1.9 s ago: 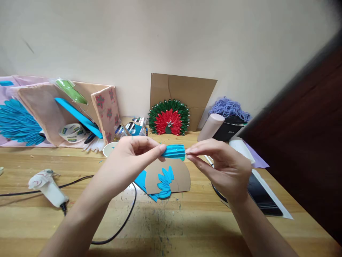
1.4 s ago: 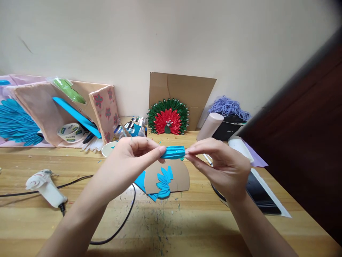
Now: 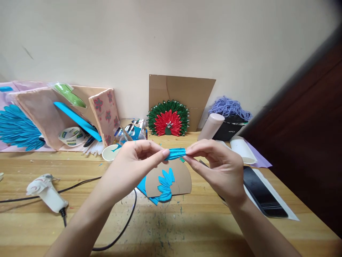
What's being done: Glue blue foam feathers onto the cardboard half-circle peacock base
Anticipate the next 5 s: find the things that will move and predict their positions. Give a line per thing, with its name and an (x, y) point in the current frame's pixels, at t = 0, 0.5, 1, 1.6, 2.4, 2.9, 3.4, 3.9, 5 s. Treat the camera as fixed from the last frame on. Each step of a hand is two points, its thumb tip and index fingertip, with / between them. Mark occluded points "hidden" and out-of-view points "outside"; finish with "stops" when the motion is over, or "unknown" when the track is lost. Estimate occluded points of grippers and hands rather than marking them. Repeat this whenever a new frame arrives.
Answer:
blue pleated feather: (176, 153) (179, 153) (179, 153) (179, 154) (178, 154) (176, 147) (173, 147) stops
left hand: (170, 152)/(168, 161) (172, 153)/(170, 161) (172, 154)/(171, 160) (173, 154)/(173, 154) (173, 152)/(173, 153) (174, 146)/(170, 139) (172, 146)/(167, 140) (175, 145)/(173, 154) (166, 140)/(169, 150)
right hand: (187, 160)/(188, 154) (189, 158)/(191, 155) (188, 158)/(189, 151) (188, 158)/(190, 152) (187, 160)/(188, 157) (186, 155)/(189, 152) (184, 154)/(185, 153) (185, 156)/(185, 153) (191, 149)/(190, 147)

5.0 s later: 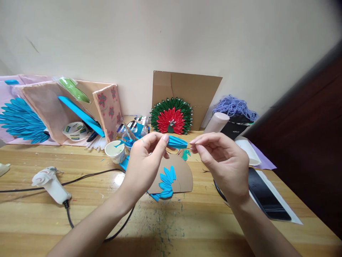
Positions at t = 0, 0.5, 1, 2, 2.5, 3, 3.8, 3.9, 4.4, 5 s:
blue pleated feather: (177, 143) (178, 143) (159, 128) (174, 146) (171, 139) (172, 141) (128, 126) (125, 126) (119, 126) (132, 132)
left hand: (171, 136)/(173, 147) (173, 137)/(178, 144) (155, 125)/(156, 133) (171, 140)/(169, 149) (164, 136)/(163, 145) (166, 137)/(165, 147) (112, 124)/(119, 135) (110, 125)/(116, 136) (104, 123)/(110, 135) (122, 130)/(127, 132)
right hand: (197, 146)/(196, 145) (189, 149)/(188, 145) (238, 116)/(234, 118) (182, 148)/(186, 147) (207, 130)/(202, 133) (190, 145)/(190, 147) (169, 162)/(168, 151) (169, 162)/(170, 145) (148, 134)/(150, 139) (135, 134)/(131, 136)

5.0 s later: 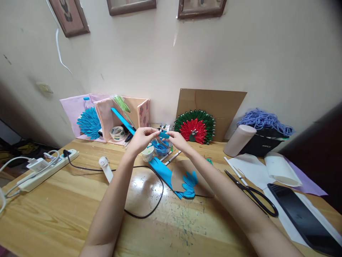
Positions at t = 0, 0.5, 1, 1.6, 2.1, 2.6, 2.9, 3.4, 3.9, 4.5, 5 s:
blue pleated feather: (165, 135) (159, 132) (139, 123) (159, 132) (159, 133) (159, 132) (158, 132) (157, 132) stops
left hand: (162, 132)/(163, 134) (157, 129)/(156, 133) (132, 120)/(134, 121) (154, 128)/(154, 131) (153, 128)/(153, 131) (152, 128)/(152, 130) (152, 128)/(152, 130) (150, 128)/(151, 130) (148, 127)/(150, 129) stops
right hand: (165, 137)/(161, 139) (158, 134)/(158, 138) (162, 142)/(161, 140) (168, 142)/(163, 142) (164, 144)/(165, 143) (167, 141)/(165, 142) (167, 142)/(165, 141) stops

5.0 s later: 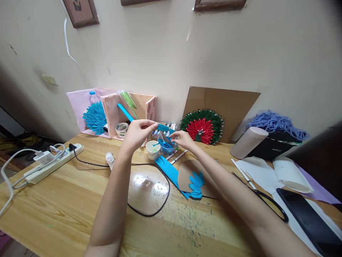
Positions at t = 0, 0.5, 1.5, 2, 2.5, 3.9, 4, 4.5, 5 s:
blue pleated feather: (165, 128) (167, 130) (194, 156) (196, 144) (202, 153) (209, 178) stops
left hand: (160, 124)/(159, 126) (162, 124)/(161, 126) (189, 151)/(194, 151) (199, 147)/(192, 151) (203, 153)/(196, 157) (201, 169)/(201, 170) (201, 169)/(201, 170) (205, 173)/(202, 170) (208, 179)/(202, 170)
right hand: (171, 140)/(169, 139) (172, 139)/(171, 140) (194, 152)/(195, 158) (199, 141)/(199, 145) (201, 146)/(200, 147) (210, 173)/(211, 174) stops

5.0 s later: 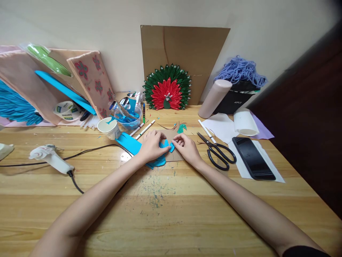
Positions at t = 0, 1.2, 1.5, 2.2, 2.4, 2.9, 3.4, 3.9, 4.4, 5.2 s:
blue pleated feather: (172, 146) (172, 147) (171, 147) (173, 149) (174, 144) (97, 170) (18, 203) (25, 194) (29, 194) (28, 194)
white hot glue gun: (50, 158) (50, 158) (50, 158) (50, 158) (50, 158) (50, 158) (55, 161) (63, 174) (63, 178) (68, 174)
left hand: (171, 148)/(166, 140) (166, 129)/(169, 133) unknown
right hand: (173, 142)/(174, 141) (175, 146)/(174, 145) (174, 144)/(172, 141) (175, 145)/(178, 145) (178, 141)/(180, 143) (103, 191)/(101, 194) (51, 172)/(59, 165) (58, 188)/(64, 189) (57, 192)/(68, 194) (60, 189)/(73, 192)

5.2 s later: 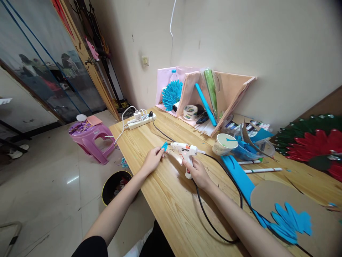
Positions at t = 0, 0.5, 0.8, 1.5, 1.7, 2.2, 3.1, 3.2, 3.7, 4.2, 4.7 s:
blue pleated feather: (165, 146) (160, 141) (167, 144) (327, 211) outside outside (327, 225) (329, 226) (326, 227) (326, 226) (329, 228)
white hot glue gun: (186, 152) (182, 132) (177, 135) (177, 131) stops
left hand: (165, 148)/(166, 156) (162, 143)/(167, 145) (169, 147)/(175, 147) (324, 216)/(321, 225) outside (288, 186)/(289, 194) (279, 182)/(281, 192) stops
right hand: (183, 159)/(185, 167) (178, 138)/(179, 140) (177, 141)/(181, 137) outside/(313, 223) outside outside outside/(333, 219) outside/(335, 220) (336, 224)/(329, 221) (335, 222)/(325, 219) outside/(339, 230)

